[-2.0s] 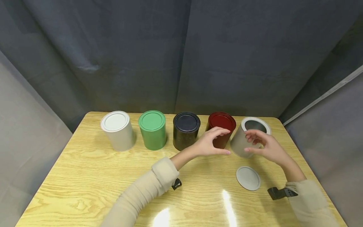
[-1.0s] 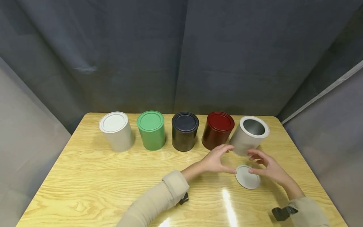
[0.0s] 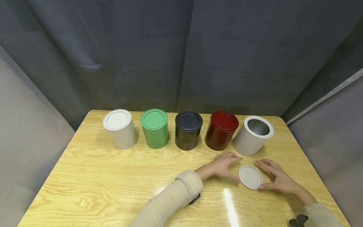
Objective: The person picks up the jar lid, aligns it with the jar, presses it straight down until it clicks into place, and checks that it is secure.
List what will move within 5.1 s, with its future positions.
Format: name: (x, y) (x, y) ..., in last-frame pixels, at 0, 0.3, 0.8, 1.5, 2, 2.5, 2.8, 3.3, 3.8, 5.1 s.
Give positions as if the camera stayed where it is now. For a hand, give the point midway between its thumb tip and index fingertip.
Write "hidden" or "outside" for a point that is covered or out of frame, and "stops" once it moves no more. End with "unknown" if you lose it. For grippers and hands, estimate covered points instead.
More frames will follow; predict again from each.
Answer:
round light gray jar lid: (250, 177) (250, 177) (250, 177) (250, 178) (250, 177) (250, 176) (251, 174) (254, 172) (256, 168) (265, 147)
left hand: (245, 168) (245, 171) (247, 172) (248, 173) (247, 173) (248, 171) (249, 169) (250, 167) (251, 163) (258, 145)
right hand: (260, 172) (259, 174) (260, 177) (258, 176) (257, 177) (257, 176) (258, 174) (260, 172) (264, 167) (273, 148)

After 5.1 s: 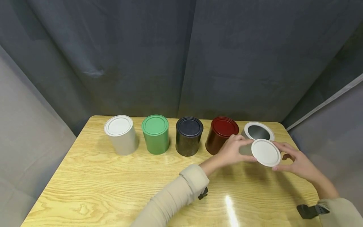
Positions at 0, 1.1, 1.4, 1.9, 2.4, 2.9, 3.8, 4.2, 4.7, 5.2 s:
round light gray jar lid: (266, 153) (267, 135) (265, 132) (262, 132) (260, 133) stops
left hand: (259, 150) (259, 132) (259, 130) (255, 131) stops
right hand: (274, 154) (275, 135) (273, 133) (270, 133) stops

